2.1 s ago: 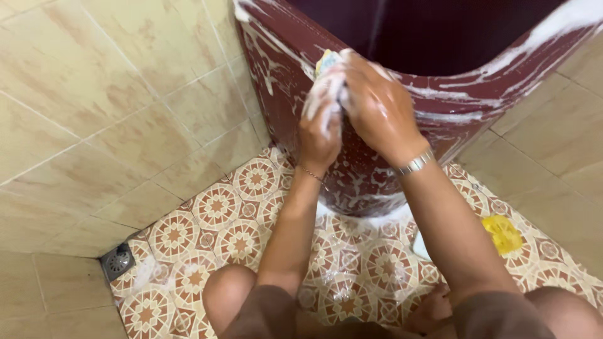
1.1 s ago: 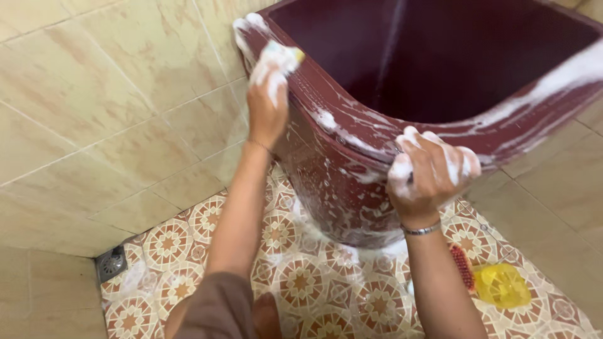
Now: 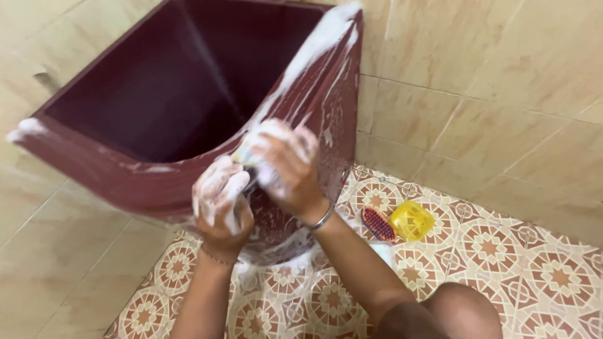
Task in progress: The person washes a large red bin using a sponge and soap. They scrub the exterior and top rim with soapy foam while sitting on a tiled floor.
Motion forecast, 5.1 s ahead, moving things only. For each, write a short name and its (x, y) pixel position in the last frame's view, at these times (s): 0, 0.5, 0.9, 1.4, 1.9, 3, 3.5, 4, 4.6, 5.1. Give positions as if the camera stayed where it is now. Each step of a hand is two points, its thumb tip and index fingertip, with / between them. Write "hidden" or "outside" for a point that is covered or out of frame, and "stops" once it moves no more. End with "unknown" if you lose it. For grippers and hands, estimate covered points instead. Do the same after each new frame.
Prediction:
yellow and green soapy sponge: (254, 147) (336, 24) (305, 126) (321, 168) (296, 211) (294, 241) (300, 249) (295, 249) (241, 216) (236, 213)
left hand: (239, 181)/(243, 171) (251, 173)/(245, 163) (263, 187)/(254, 178) (257, 249)/(231, 233) (232, 259)/(205, 241) (252, 287)/(227, 272) (257, 292)/(234, 274) (255, 293)/(233, 276) (233, 270)/(222, 254) (249, 237)/(230, 225)
right hand: (259, 158)/(257, 144) (343, 37)/(349, 16) (300, 151)/(308, 133) (317, 185)/(324, 169) (291, 222)/(297, 206) (296, 251)/(300, 240) (302, 254)/(307, 243) (294, 255)/(297, 246) (253, 219)/(255, 211) (262, 215)/(258, 204)

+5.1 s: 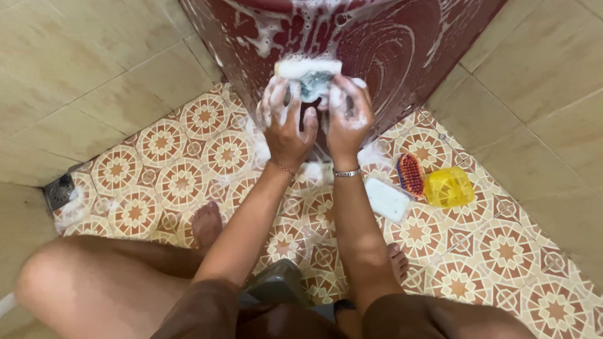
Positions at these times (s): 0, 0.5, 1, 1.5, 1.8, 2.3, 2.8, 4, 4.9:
yellow and green soapy sponge: (309, 76) (308, 43) (275, 127) (293, 163) (294, 163) (303, 115) (332, 48) (278, 48) (276, 147)
left hand: (309, 109)/(297, 87) (315, 65)/(308, 59) (279, 135)/(271, 133) (300, 166)/(291, 166) (301, 166)/(293, 165) (305, 124)/(295, 122) (324, 66)/(324, 55) (280, 66)/(266, 59) (277, 150)/(270, 149)
right hand: (335, 91)/(336, 78) (362, 89)/(368, 84) (369, 106)/(375, 101) (361, 114)/(369, 109) (361, 113)/(368, 109) (358, 107)/(366, 100) (360, 103)/(368, 96) (363, 105)/(369, 98) (338, 120)/(344, 120)

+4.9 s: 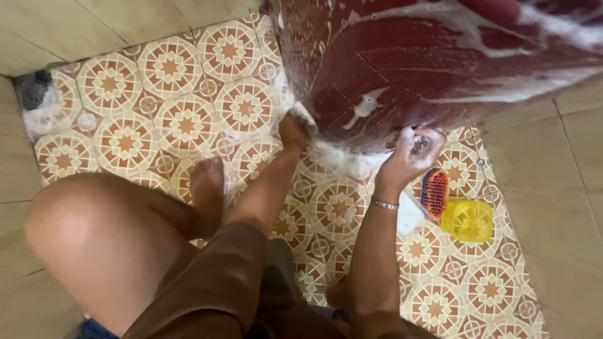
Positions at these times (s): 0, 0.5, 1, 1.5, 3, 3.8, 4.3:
yellow and green soapy sponge: (303, 117) (301, 116) outside (477, 53) (343, 149) (393, 164) (418, 148)
left hand: (304, 121)/(296, 117) (303, 115)/(295, 109) (360, 29)/(351, 7) (438, 81)/(469, 71) (335, 160)/(341, 150) (315, 172)/(319, 163) (312, 158)/(315, 151)
right hand: (406, 133)/(414, 137) (409, 135)/(417, 140) (403, 129)/(414, 133) (396, 131)/(406, 127) (432, 154)/(433, 152) (390, 165)/(397, 161) (373, 151)/(402, 157)

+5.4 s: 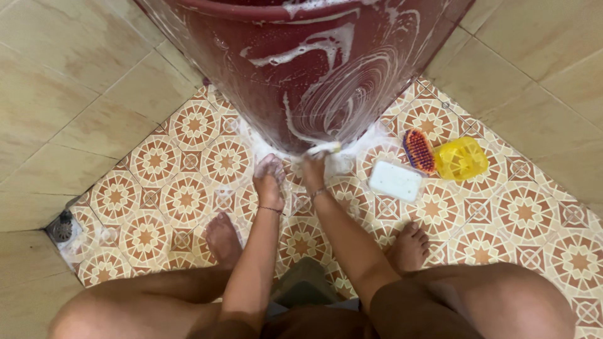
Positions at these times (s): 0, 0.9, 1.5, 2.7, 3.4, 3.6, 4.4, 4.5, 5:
yellow and green soapy sponge: (323, 149) (412, 10) outside (365, 121) outside (434, 22) (435, 18) (409, 55) (432, 43)
left hand: (271, 163)/(272, 156) (284, 88)/(266, 50) (316, 76)/(316, 41) (365, 62)/(384, 36) (386, 42)/(400, 14) (388, 53)/(399, 22) (386, 74)/(406, 54) (386, 84)/(403, 62) (364, 135)/(383, 116)
right hand: (306, 154)/(324, 148) (368, 71)/(396, 42) (375, 46)/(404, 11) (361, 113)/(364, 114) outside (413, 36)/(431, 26) (418, 37)/(433, 22) (395, 70)/(408, 56) (422, 60)/(422, 52)

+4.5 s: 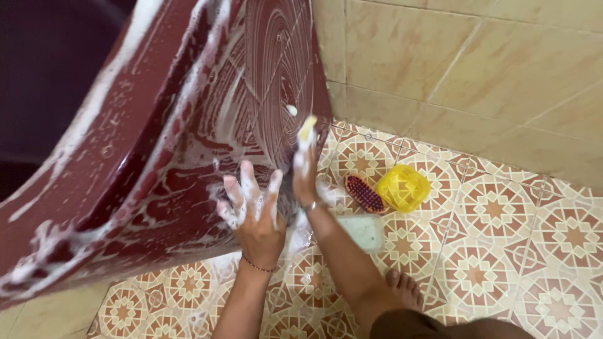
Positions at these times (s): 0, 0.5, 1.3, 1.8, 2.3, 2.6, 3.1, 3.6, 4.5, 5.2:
yellow and green soapy sponge: (307, 130) (333, 99) (320, 119) (310, 189) (334, 140) (308, 203) (240, 120) (276, 138) (179, 218) (216, 163)
left hand: (270, 198)/(276, 174) (290, 230)/(300, 206) (289, 237)/(300, 216) (287, 239)/(297, 217) (287, 246)/(298, 229) (287, 249)/(291, 227) (179, 250)/(159, 233) (135, 254)/(119, 229) (104, 263)/(51, 251) (73, 281)/(42, 263)
right hand: (299, 149)/(308, 130) (331, 117)/(329, 108) (313, 144)/(317, 135) (307, 199)/(312, 192) (329, 151)/(332, 144) (298, 211)/(304, 202) (241, 180)/(250, 143) (254, 166)/(265, 145) (181, 242)/(161, 217) (201, 207)/(210, 173)

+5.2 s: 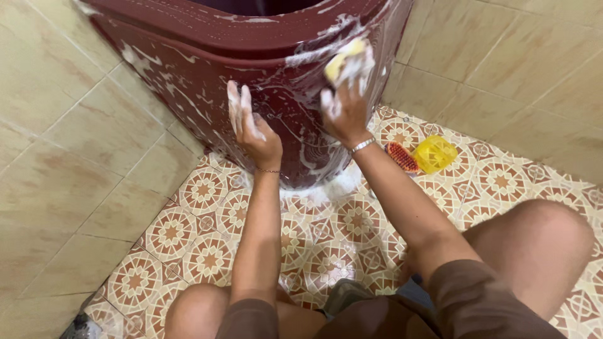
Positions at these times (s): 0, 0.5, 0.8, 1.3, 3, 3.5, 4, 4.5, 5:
yellow and green soapy sponge: (347, 60) (316, 59) (338, 47) (359, 31) hidden (249, 43) outside outside (361, 60)
left hand: (249, 109)/(244, 85) (246, 103)/(237, 77) (242, 99)/(231, 73) (244, 96)/(245, 74) unknown
right hand: (326, 92)/(332, 73) (307, 86)/(302, 54) (323, 74)/(324, 38) (357, 43)/(359, 15) (300, 56)/(294, 51) (318, 56)/(319, 47) (414, 64)/(429, 53) (407, 80)/(421, 67) (404, 81)/(418, 69)

